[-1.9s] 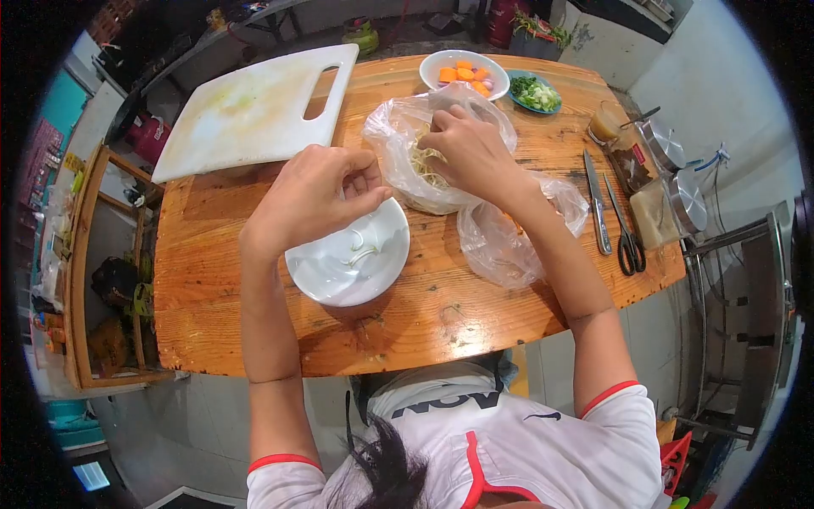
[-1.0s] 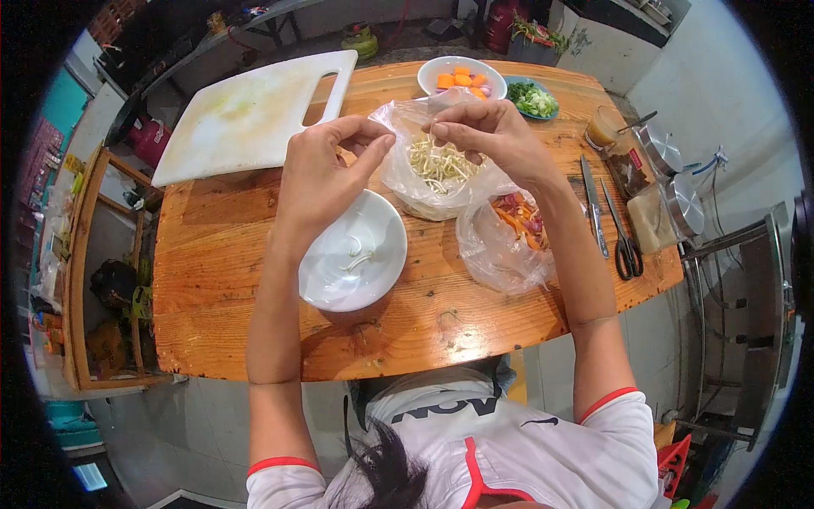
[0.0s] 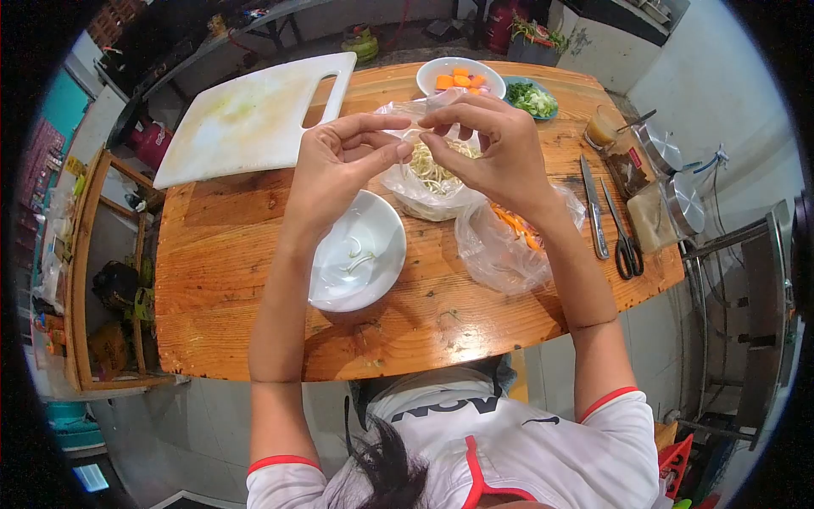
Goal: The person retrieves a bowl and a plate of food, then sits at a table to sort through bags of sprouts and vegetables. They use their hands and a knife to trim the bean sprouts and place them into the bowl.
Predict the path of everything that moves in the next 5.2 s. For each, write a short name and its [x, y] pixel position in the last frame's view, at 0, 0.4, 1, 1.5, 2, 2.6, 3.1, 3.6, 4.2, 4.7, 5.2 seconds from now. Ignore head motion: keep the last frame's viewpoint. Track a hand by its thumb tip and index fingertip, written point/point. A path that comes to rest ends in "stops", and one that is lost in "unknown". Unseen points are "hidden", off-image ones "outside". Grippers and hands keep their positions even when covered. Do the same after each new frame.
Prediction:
bean sprout: [415, 131] [411, 143] [360, 235] hidden hidden hidden hidden hidden hidden hidden hidden
bean sprout: hidden hidden hidden hidden hidden [432, 132] [425, 130] [412, 145] [413, 153] hidden hidden
left hand: [407, 151]/[404, 124] [405, 145]/[408, 142] [372, 217]/[373, 210] [366, 213]/[358, 205] [381, 187]/[374, 179] [385, 156]/[381, 150] [399, 144]/[399, 136] [400, 156]/[400, 147] [408, 162]/[408, 159] [346, 230]/[347, 220] [335, 225]/[334, 219]
right hand: [431, 137]/[434, 127] [427, 150]/[433, 141] [522, 174]/[534, 169] [458, 151]/[466, 145] [449, 152]/[455, 146] [444, 132]/[447, 126] [431, 148]/[422, 155] [426, 156]/[423, 138] [430, 166]/[431, 153] [540, 176]/[553, 173] [436, 171]/[438, 159]

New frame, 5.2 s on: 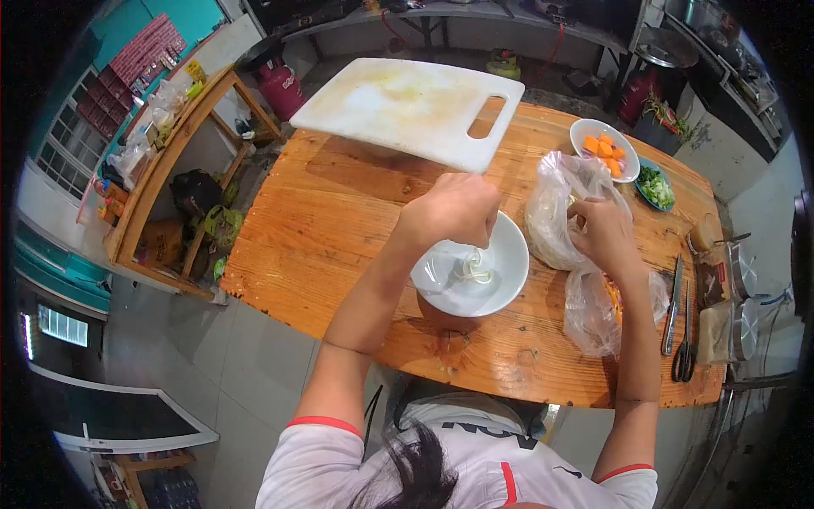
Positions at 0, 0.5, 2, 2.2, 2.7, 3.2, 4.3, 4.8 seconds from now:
bean sprout: hidden [583, 201] [569, 210] [570, 217] [574, 226] [506, 250] hidden hidden
left hand: [476, 235]/[477, 230] [524, 215]/[512, 204] [560, 214]/[556, 212] [559, 220]/[555, 218] [568, 233]/[562, 227] [504, 257]/[503, 247] [545, 230]/[545, 224] [550, 230]/[549, 220]
right hand: [573, 224]/[577, 215] [590, 209]/[592, 203] [581, 223]/[586, 213] [580, 225]/[587, 220] [585, 232]/[593, 229] [635, 256]/[641, 256] [591, 220]/[597, 219] [593, 218]/[598, 211]

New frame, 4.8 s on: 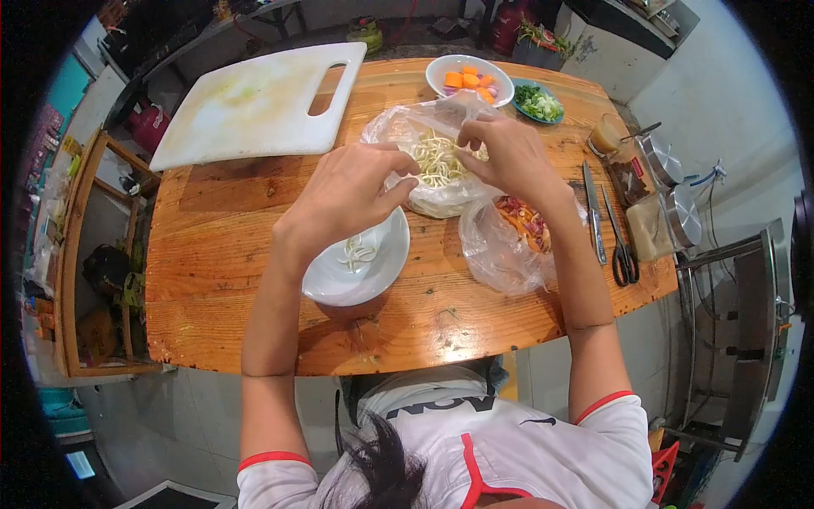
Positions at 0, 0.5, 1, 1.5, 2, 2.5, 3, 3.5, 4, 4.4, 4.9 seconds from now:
bean sprout: hidden hidden [444, 134] [426, 136] [423, 152] [430, 162] [347, 243] hidden hidden hidden hidden
bean sprout: hidden hidden hidden hidden hidden hidden hidden hidden hidden [436, 139] [432, 119]
left hand: [411, 183]/[410, 172] [414, 183]/[411, 175] [415, 153]/[409, 144] [423, 132]/[420, 132] [421, 162]/[417, 157] [428, 173]/[423, 169] [351, 233]/[350, 229] [366, 211]/[348, 204] [372, 192]/[354, 185] [379, 190]/[365, 181] [410, 130]/[408, 114]
right hand: [465, 153]/[469, 144] [460, 154]/[464, 146] [461, 144]/[467, 137] [438, 148]/[445, 135] [447, 164]/[442, 144] [448, 171]/[452, 157] [539, 182]/[557, 183] [447, 140]/[447, 129] [454, 148]/[459, 136] [452, 142]/[458, 135] [450, 116]/[443, 106]

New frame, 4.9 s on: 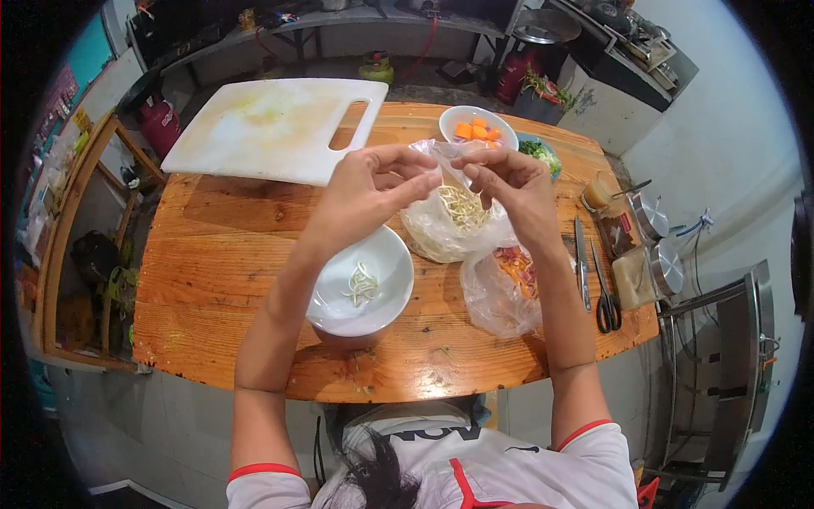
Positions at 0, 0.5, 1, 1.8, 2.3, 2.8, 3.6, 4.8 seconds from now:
steel kitchen knife: [581, 263] [581, 263] [581, 263] [581, 263] [581, 263] [581, 263] hidden [558, 276]
plastic bag of bean sprouts: [453, 207] [453, 207] [453, 207] [453, 207] [439, 205] [442, 207] [470, 210] [470, 210]
bean sprout: [452, 173] [441, 175] [445, 191] [367, 269] hidden hidden hidden hidden
left hand: [433, 182]/[431, 165] [437, 191]/[433, 158] [442, 198]/[441, 171] [362, 264]/[366, 256] [410, 229]/[425, 210] [417, 219]/[428, 200] [464, 234]/[471, 206] [511, 282]/[507, 276]
right hand: [468, 173]/[462, 161] [458, 189]/[457, 165] [457, 199]/[464, 190] [539, 223]/[548, 218] [452, 211]/[456, 201] [453, 209]/[456, 199] [569, 217]/[570, 207] [579, 293]/[547, 270]

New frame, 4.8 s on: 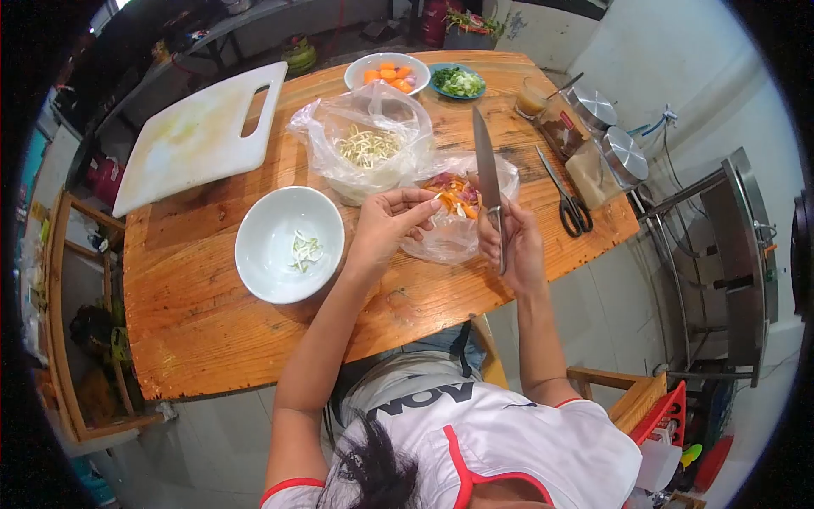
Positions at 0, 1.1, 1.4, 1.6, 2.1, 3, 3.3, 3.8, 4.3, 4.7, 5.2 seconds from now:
steel kitchen knife: [490, 185] [444, 214] [474, 188] [471, 178] [387, 115] [355, 123] [410, 70] [493, 140] [496, 99] [385, 152] [414, 131]
large white bowl: [290, 244] [290, 244] [290, 244] [290, 244] [290, 244] [290, 244] [281, 243] [247, 237] stops
plastic bag of bean sprouts: [365, 144] [365, 144] [365, 144] [365, 144] [359, 156] [348, 155] [360, 146] [360, 146] [373, 163] [348, 206] [366, 214]
plastic bag of vegetable peels: [455, 206] [455, 206] [455, 206] [455, 206] [455, 206] [455, 206] [455, 206] [455, 204] [474, 172] stops
bean sprout: [439, 196] [444, 211] hidden hidden hidden hidden hidden hidden hidden hidden hidden
left hand: [437, 202]/[435, 199] [442, 219]/[442, 213] [421, 200]/[423, 194] [358, 151]/[369, 143] [360, 187]/[342, 163] [367, 228]/[378, 213] [365, 237]/[363, 224] [361, 209]/[359, 188] [369, 238]/[370, 229] [380, 277]/[385, 256] [362, 242]/[352, 221]
right hand: [514, 195]/[475, 181] [462, 233]/[448, 210] [478, 215]/[470, 202] [479, 207]/[480, 204] [397, 137]/[384, 122] [376, 145]/[389, 134] [421, 104]/[420, 94] [488, 164]/[496, 151] [495, 127]/[505, 113] [416, 202]/[378, 163] [422, 169]/[417, 135]

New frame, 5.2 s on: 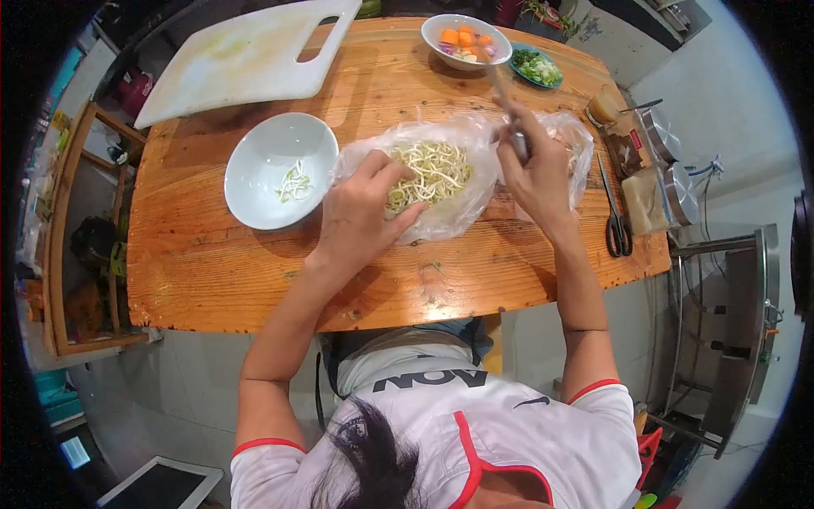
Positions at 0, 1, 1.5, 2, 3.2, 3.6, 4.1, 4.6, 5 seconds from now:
steel kitchen knife: [505, 102] [439, 174] [443, 158] [414, 171] [452, 158] [456, 148] [470, 137] [473, 137] [466, 144]
plastic bag of bean sprouts: [426, 176] [427, 103] stops
bean sprout: hidden [424, 195] [388, 195] [409, 200] [395, 200] hidden hidden hidden hidden
bean sprout: hidden hidden hidden hidden hidden hidden hidden [433, 81] [443, 133]
left hand: [413, 205]/[408, 179] [415, 186]/[418, 182] [389, 177]/[395, 173] [412, 198]/[416, 196] [399, 179]/[411, 173] [396, 140]/[391, 158] [417, 111]/[415, 109] [427, 88]/[415, 89] [432, 133]/[431, 135]
right hand: [499, 144]/[503, 107] [432, 205]/[433, 189] [440, 202]/[422, 201] [440, 187]/[423, 174] [449, 184]/[447, 163] [463, 177]/[459, 140] [467, 162]/[476, 121] [491, 137]/[471, 117] [480, 144]/[456, 127]

